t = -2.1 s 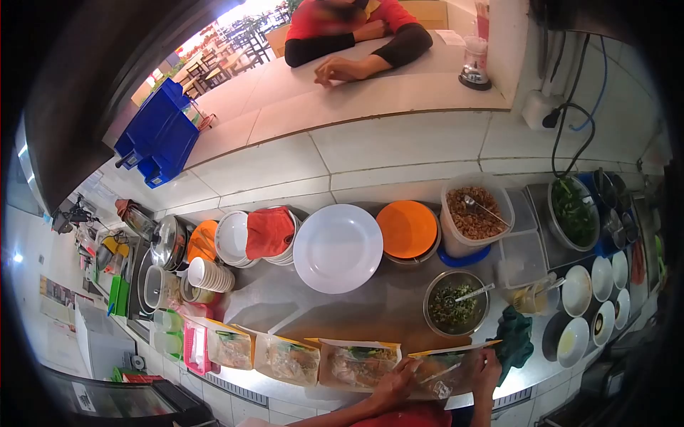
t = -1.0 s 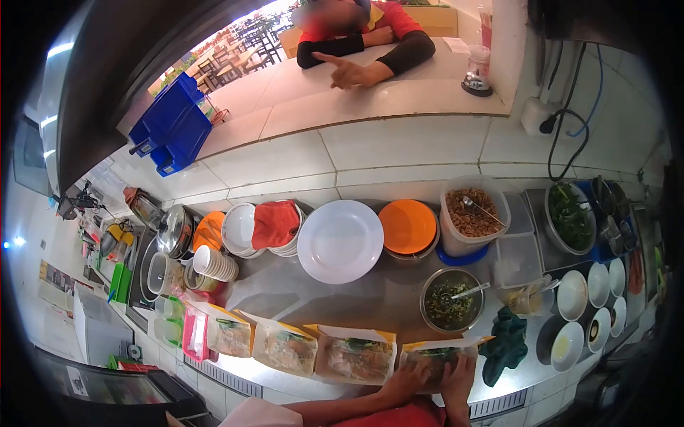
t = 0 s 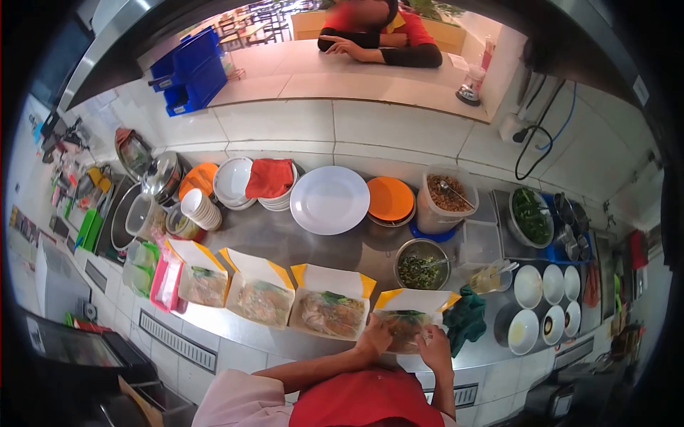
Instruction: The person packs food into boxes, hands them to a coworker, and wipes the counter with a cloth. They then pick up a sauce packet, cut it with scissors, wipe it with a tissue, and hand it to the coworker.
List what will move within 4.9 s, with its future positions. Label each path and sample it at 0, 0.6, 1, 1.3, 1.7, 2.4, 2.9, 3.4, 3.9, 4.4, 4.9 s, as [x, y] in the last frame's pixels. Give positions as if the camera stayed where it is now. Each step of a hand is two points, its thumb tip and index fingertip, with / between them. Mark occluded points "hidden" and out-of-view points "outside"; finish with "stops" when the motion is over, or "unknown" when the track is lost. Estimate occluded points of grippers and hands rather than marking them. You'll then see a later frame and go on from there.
translucent container lid: [481, 242] [481, 242] [480, 244] [481, 235] [481, 223] [483, 204] [487, 220] stops
red sauce packet: hidden hidden hidden hidden hidden hidden hidden [476, 232] [452, 329] [381, 329] [381, 329]
red sauce packet: hidden hidden hidden hidden hidden hidden hidden hidden [448, 336] [337, 332] [313, 306]
left hand: [383, 339]/[384, 333] [421, 341]/[413, 322] [422, 338]/[417, 324] [425, 328]/[421, 316] [423, 339]/[419, 328] [463, 349]/[454, 335] [458, 351]/[449, 339] [449, 343]/[441, 334] [440, 317]/[458, 319] [343, 328]/[341, 326] [319, 312]/[317, 302]
right hand: [417, 338]/[427, 327] [468, 259]/[474, 245] [464, 260]/[470, 250] [470, 249]/[473, 236] [478, 242]/[481, 228] [485, 217]/[493, 215] [473, 240]/[473, 236] [480, 231]/[481, 233] [460, 316]/[455, 312] [425, 324]/[422, 313] [498, 252]/[493, 247]

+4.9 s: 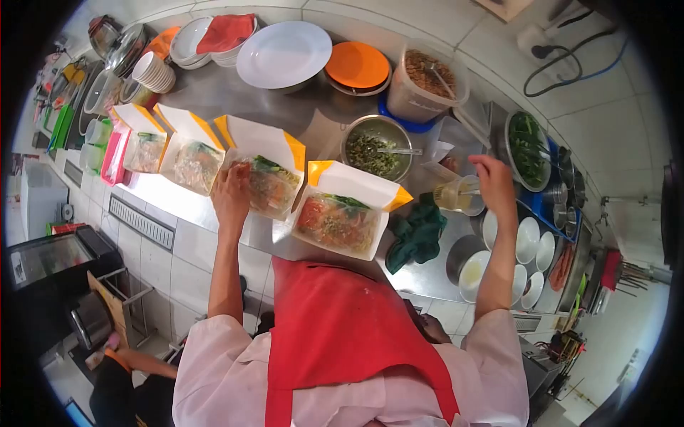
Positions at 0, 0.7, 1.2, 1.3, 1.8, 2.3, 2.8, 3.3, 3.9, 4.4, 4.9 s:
translucent container lid: [472, 126] [472, 126] [472, 126] [472, 126] [472, 126] [472, 126] [466, 130] [456, 147] stops
red sauce packet: hidden [463, 157] [338, 240] [317, 232] [178, 163] [171, 163] stops
red sauce packet: hidden hidden [333, 246] [306, 231] [142, 167] [144, 155] stops
left hand: [242, 180]/[242, 167] [246, 182]/[242, 172] [311, 218]/[336, 216] [277, 217]/[300, 217] [129, 161]/[133, 163] [132, 148]/[127, 145] [153, 175]/[149, 168] [179, 185]/[175, 176] [178, 229]/[177, 227] [183, 207]/[182, 205] [200, 187]/[199, 184]
right hand: [477, 164]/[473, 156] [472, 151]/[472, 142] [339, 236]/[331, 220] [311, 227]/[306, 211] [165, 160]/[171, 152] [326, 177]/[328, 173] [458, 148]/[461, 138] [445, 173]/[445, 167] [446, 165]/[453, 157] [210, 288]/[219, 284] [209, 262]/[212, 262]

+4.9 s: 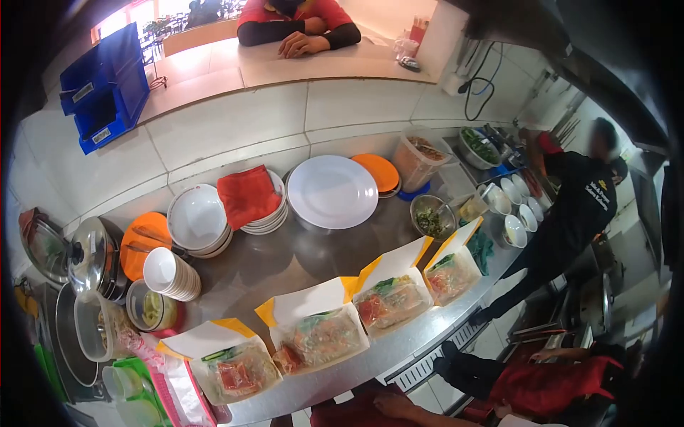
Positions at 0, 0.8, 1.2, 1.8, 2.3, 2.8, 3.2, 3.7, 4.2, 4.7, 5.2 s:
left hand: [291, 367]/[287, 366] [302, 350]/[297, 347] [306, 352]/[301, 348] [312, 388]/[307, 382] [327, 385]/[324, 372] [319, 374]/[310, 367] [321, 373]/[315, 366] [313, 376]/[308, 371] [327, 387]/[320, 380] [318, 388]/[313, 385] [314, 384]/[312, 380]
right hand: [376, 405]/[375, 403] [364, 400]/[360, 395] [354, 393]/[350, 388] [342, 393]/[336, 382] outside outside outside outside [406, 420]/[407, 413] [380, 417]/[380, 410] [310, 382]/[309, 375]

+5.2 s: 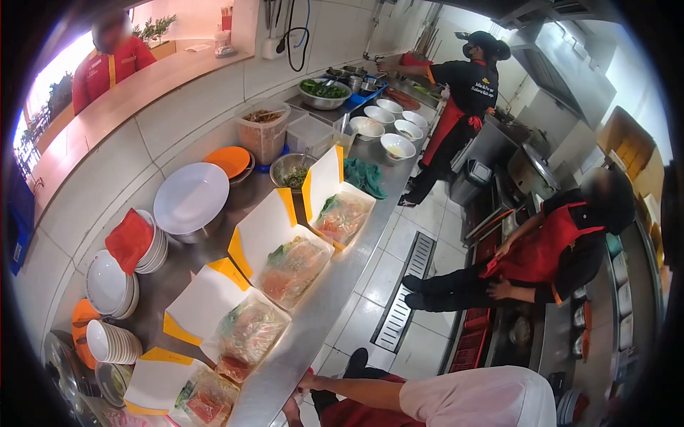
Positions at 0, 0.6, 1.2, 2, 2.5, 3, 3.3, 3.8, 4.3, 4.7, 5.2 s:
yellow and white takeaway box: [338, 205] [338, 205] [338, 205] [338, 205] [338, 205] [338, 205] [338, 205] [337, 201] [342, 212] [357, 161] [231, 44]
small clear bag of orange condiment: hidden [308, 391] [310, 386] [237, 349] [242, 356] stops
small clear bag of orange condiment: hidden hidden hidden outside [307, 355] [288, 284] [294, 286] stops
small clear bag of orange condiment: hidden hidden hidden outside [310, 392] [333, 276] [345, 218] [337, 223] stops
left hand: [287, 381]/[286, 379] [295, 398]/[294, 396] outside outside [313, 386]/[282, 359] [308, 289]/[298, 263] [348, 228]/[342, 209] [344, 239]/[349, 253] [348, 245]/[351, 260] [348, 199]/[348, 206] [198, 58]/[193, 67]
right hand: [286, 382]/[282, 376] [303, 379]/[300, 379] [291, 397]/[296, 401] [227, 375]/[230, 359] [302, 370]/[301, 367] [347, 311]/[347, 305] [389, 337]/[383, 334] [372, 191]/[374, 181] [371, 210]/[365, 206] [391, 170]/[392, 168] [262, 58]/[263, 61]

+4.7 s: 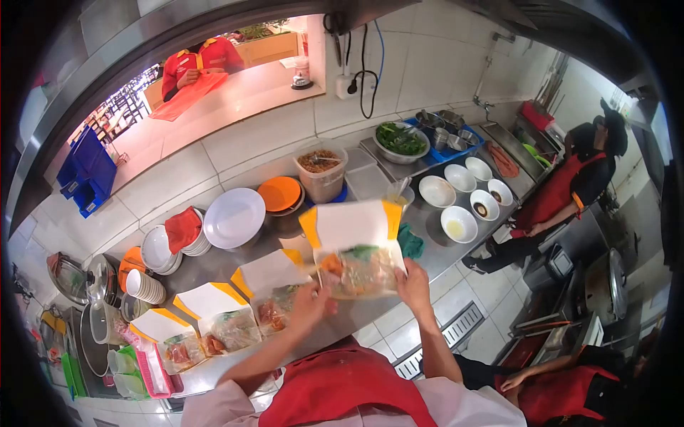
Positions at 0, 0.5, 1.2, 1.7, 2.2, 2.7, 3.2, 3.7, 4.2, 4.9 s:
yellow and white takeaway box: [357, 254] [286, 91] [268, 77] stops
yellow and white takeaway box: [275, 294] [275, 294] [275, 294] [283, 294] [301, 289] [245, 124] [186, 98] stops
yellow and white takeaway box: [221, 320] [221, 320] [221, 320] [221, 320] [221, 320] [221, 320] [221, 320] [222, 321] [251, 321] [191, 144]
left hand: [328, 287]/[330, 291] [252, 101]/[250, 106] [240, 269]/[250, 270] [279, 325]/[293, 334] [278, 311]/[287, 316] [208, 141]/[208, 147] [194, 131]/[196, 130] [233, 357]/[245, 366] [238, 333]/[244, 333] [169, 161]/[168, 168]
right hand: [398, 270]/[401, 268] [312, 109]/[314, 112] [302, 205]/[299, 206] [306, 282]/[304, 275] [335, 292]/[334, 290] [262, 135]/[258, 139] [240, 131]/[249, 118] [238, 312]/[237, 304] [271, 313]/[274, 314] [209, 150]/[212, 153]

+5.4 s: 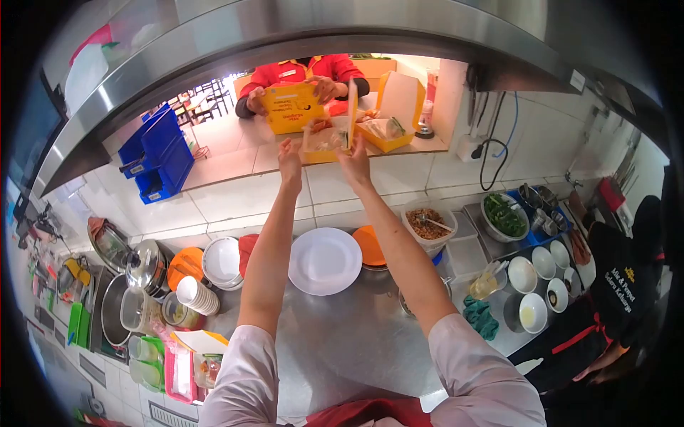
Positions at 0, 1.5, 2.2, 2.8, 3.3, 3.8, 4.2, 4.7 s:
yellow and white takeaway box: [205, 355] [225, 312] [261, 147] [255, 148] [255, 148] [255, 148] [255, 148] hidden
left hand: [296, 141]/[294, 139] [212, 329]/[218, 331] [242, 157]/[243, 162] [210, 307]/[217, 305] [203, 396]/[205, 390] outside [167, 401]/[170, 401] [182, 416]/[185, 416]
right hand: [335, 147]/[354, 131] [250, 330]/[259, 334] [276, 158]/[283, 151] [322, 370]/[317, 365] [308, 408]/[309, 406] unknown

